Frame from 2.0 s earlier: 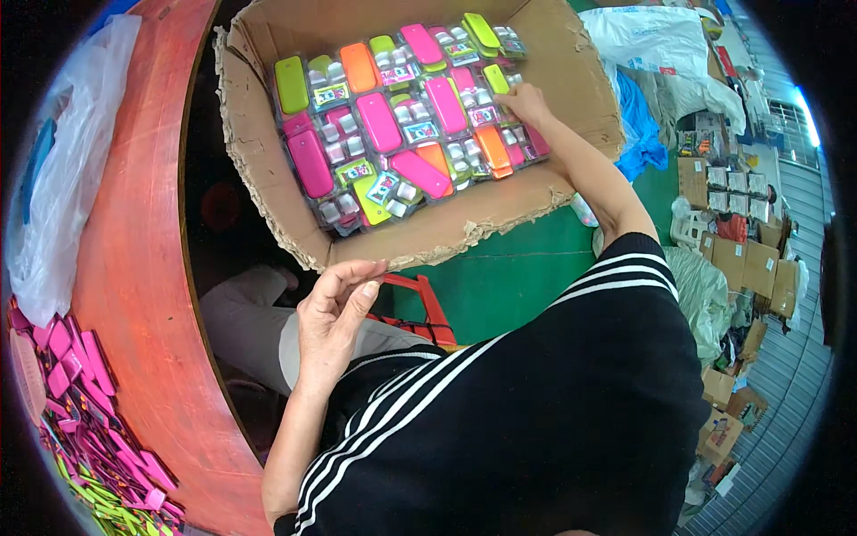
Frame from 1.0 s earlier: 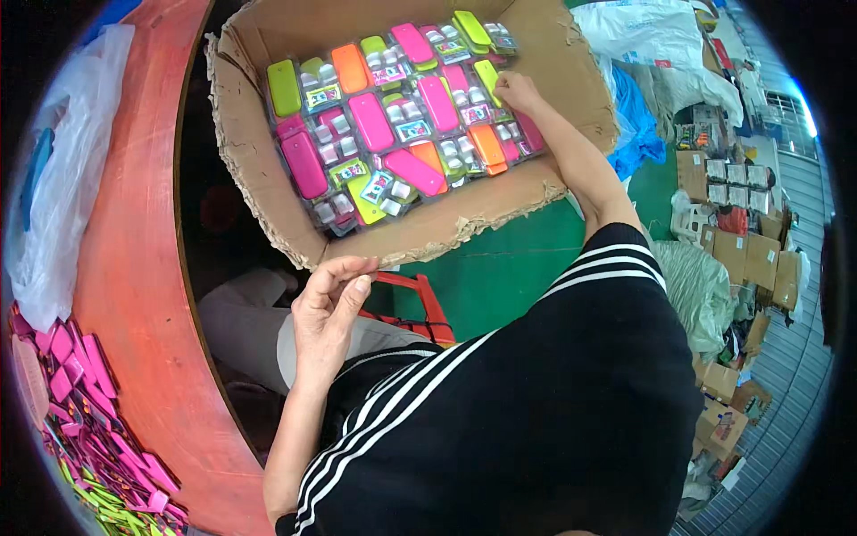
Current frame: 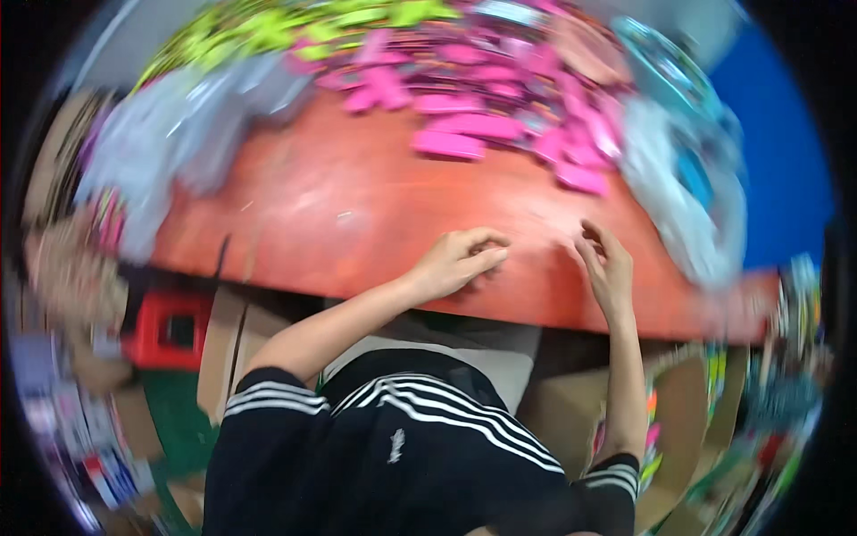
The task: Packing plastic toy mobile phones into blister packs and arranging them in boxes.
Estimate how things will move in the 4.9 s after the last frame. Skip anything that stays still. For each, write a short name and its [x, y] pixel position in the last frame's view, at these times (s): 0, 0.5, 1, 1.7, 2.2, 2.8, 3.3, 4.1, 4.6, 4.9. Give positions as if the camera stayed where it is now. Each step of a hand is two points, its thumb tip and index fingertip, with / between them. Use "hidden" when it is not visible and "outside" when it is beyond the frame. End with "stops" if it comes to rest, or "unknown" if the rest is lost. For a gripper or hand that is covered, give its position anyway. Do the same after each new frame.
stack of clear blister trays: hidden hidden hidden [440, 181] [544, 240] [523, 248] [531, 248] [619, 302] [652, 302] [633, 286]
clear blister tray: hidden hidden hidden hidden hidden [634, 234] [638, 237] [712, 305] stops
left hand: [499, 254]/[502, 247] [201, 168]/[199, 163] [223, 108]/[203, 92] [369, 168]/[430, 165] [521, 268]/[526, 237] [514, 255]/[520, 232] [522, 257]/[524, 231] [619, 299]/[612, 284] [648, 316]/[641, 294] [633, 295]/[630, 275]
right hand: [579, 243]/[584, 223] [455, 221]/[453, 197] [456, 226]/[457, 205] [528, 190]/[502, 175] [523, 298]/[526, 292] [613, 248]/[619, 254] [606, 247]/[627, 232] [698, 318]/[697, 320] [633, 334]/[630, 328] [678, 326]/[676, 332]

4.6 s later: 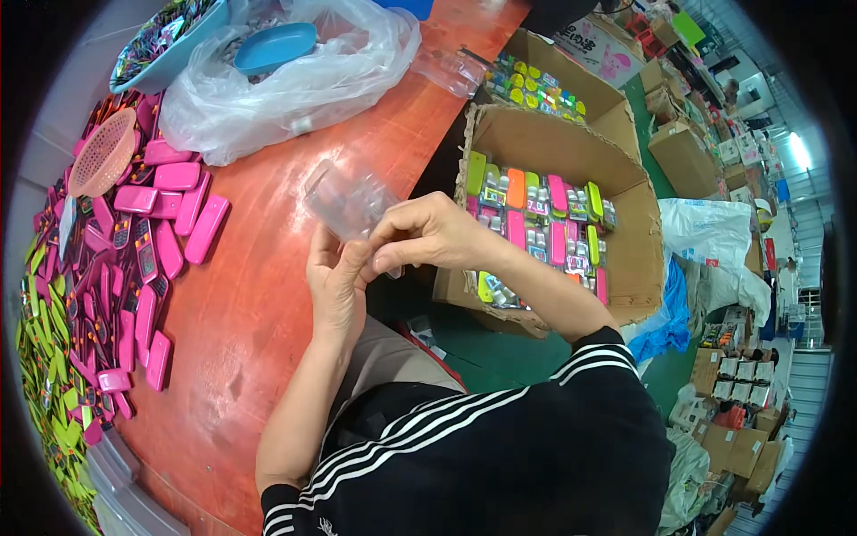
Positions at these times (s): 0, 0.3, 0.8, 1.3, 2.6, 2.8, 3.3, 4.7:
stack of clear blister trays: [354, 208] [326, 223] [327, 230] [314, 241] [259, 330] [247, 356] [242, 381] [211, 460]
clear blister tray: hidden [384, 143] [415, 107] [415, 107] [415, 107] [415, 107] [415, 107] hidden
clear blister tray: hidden hidden hidden hidden hidden [285, 265] [215, 383] [215, 383]
left hand: [359, 236]/[347, 205] [329, 239]/[319, 212] [322, 249]/[317, 217] [322, 272]/[321, 240] [263, 347]/[257, 311] [245, 375]/[235, 338] [248, 405]/[237, 357] [210, 480]/[202, 445]
right hand: [377, 261]/[372, 255] [416, 161]/[426, 164] [380, 197]/[380, 177] [347, 288]/[346, 286] [296, 329]/[303, 332] [303, 277]/[321, 265] [279, 413]/[285, 410] [241, 419]/[247, 410]

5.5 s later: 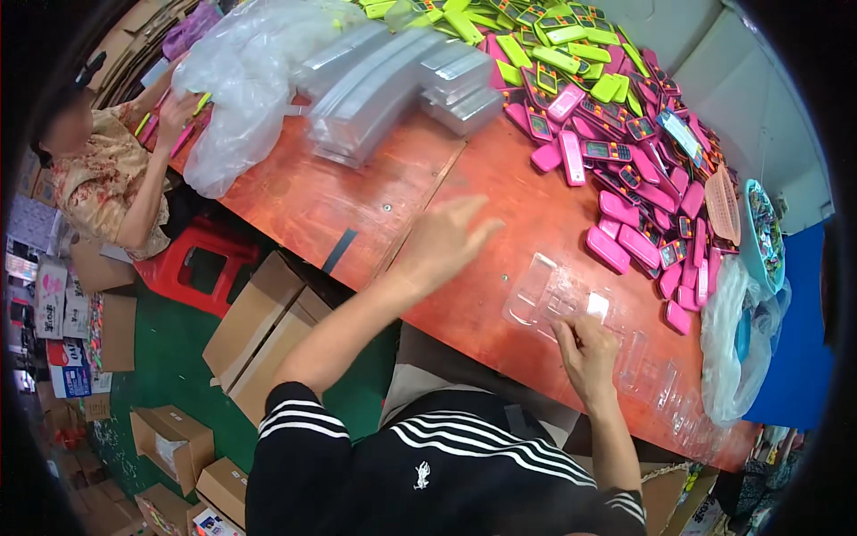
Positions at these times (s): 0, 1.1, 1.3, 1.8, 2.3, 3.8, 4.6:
stack of clear blister trays: hidden [449, 77] [430, 118] [426, 177] [424, 216] [363, 286] [307, 299]
clear blister tray: hidden hidden hidden hidden hidden [466, 239] [480, 252]
left hand: [495, 224]/[480, 202] [459, 89]/[429, 61] [433, 114]/[402, 88] [383, 177]/[374, 142] [462, 285]/[456, 229] [327, 307]/[347, 267] [271, 321]/[289, 282]
right hand: [557, 324]/[562, 324] [473, 82]/[449, 52] [475, 81]/[451, 51] [468, 128]/[467, 121] [473, 212]/[456, 231] [412, 269]/[426, 270] [325, 236]/[335, 239]

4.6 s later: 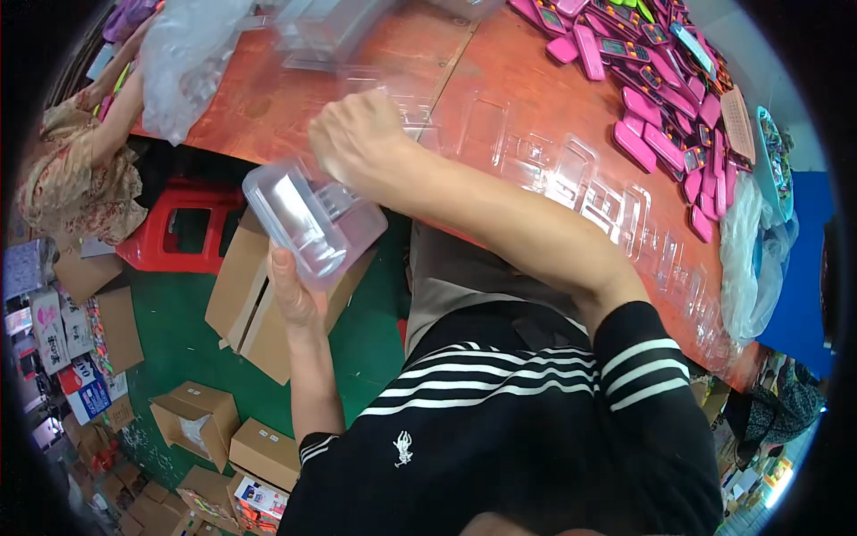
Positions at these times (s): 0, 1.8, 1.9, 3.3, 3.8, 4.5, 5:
stack of clear blister trays: [313, 218] [247, 219] [255, 213] [331, 125] [308, 125] [319, 170] [370, 124]
clear blister tray: [388, 107] [418, 129] stops
left hand: [274, 254]/[287, 206] [249, 276]/[256, 226] [257, 271]/[261, 218] [328, 188]/[323, 139] [312, 184]/[315, 141] [301, 224]/[304, 174] [374, 183]/[360, 139]
right hand: [325, 141]/[338, 143] [268, 246]/[291, 214] [285, 266]/[302, 230] [367, 198]/[371, 197] [363, 153]/[380, 148] [387, 33]/[406, 35] [405, 212]/[406, 195]

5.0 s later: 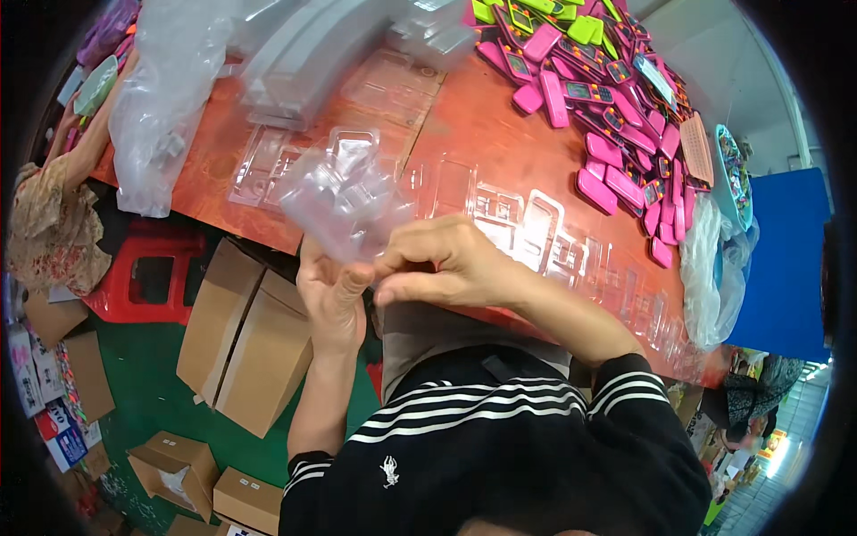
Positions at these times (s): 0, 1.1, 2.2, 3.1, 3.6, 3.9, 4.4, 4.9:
stack of clear blister trays: [345, 204] [396, 201] [435, 221] [714, 262] [706, 216] [608, 144] hidden hidden
left hand: [356, 273]/[333, 214] [402, 253]/[381, 197] [429, 262]/[409, 206] [622, 253]/[608, 245] [630, 219]/[611, 199] [589, 154]/[561, 121] [260, 5]/[242, 23] [523, 88]/[510, 53]
right hand: [386, 296]/[384, 276] [491, 186]/[491, 173] [603, 174]/[605, 163] [718, 289]/[710, 284] [709, 253]/[710, 242] [642, 166]/[625, 145] [562, 191]/[548, 182] [590, 156]/[602, 138]

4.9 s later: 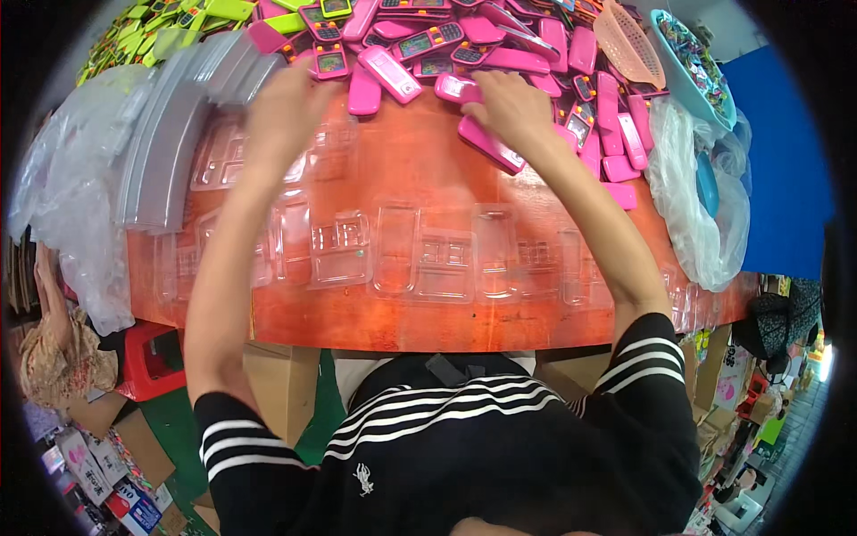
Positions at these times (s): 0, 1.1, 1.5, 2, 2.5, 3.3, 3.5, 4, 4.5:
pink toy phone: [463, 90] [607, 173] [685, 288] [716, 313] stops
pink toy phone: [390, 74] [342, 59] [330, 53] [597, 171] [676, 262] [698, 308] [686, 307] [695, 310] [695, 310]
pink toy phone: [364, 88] hidden hidden [616, 182] [686, 279] [672, 286] [670, 286] [672, 297] [670, 320]
left hand: [330, 85]/[305, 57] [374, 58]/[306, 26] [352, 46]/[267, 50] [603, 158]/[597, 146] [681, 273]/[677, 242] [677, 278]/[676, 268] [675, 275]/[674, 270] [677, 273]/[681, 275] [680, 271]/[648, 273]
right hand: [470, 106]/[480, 78] [661, 213]/[642, 201] [698, 319]/[699, 312] [719, 327]/[721, 326] [717, 316]/[721, 315] [705, 319]/[705, 312] [695, 316]/[694, 309] [676, 314]/[676, 300] [682, 329]/[680, 322]

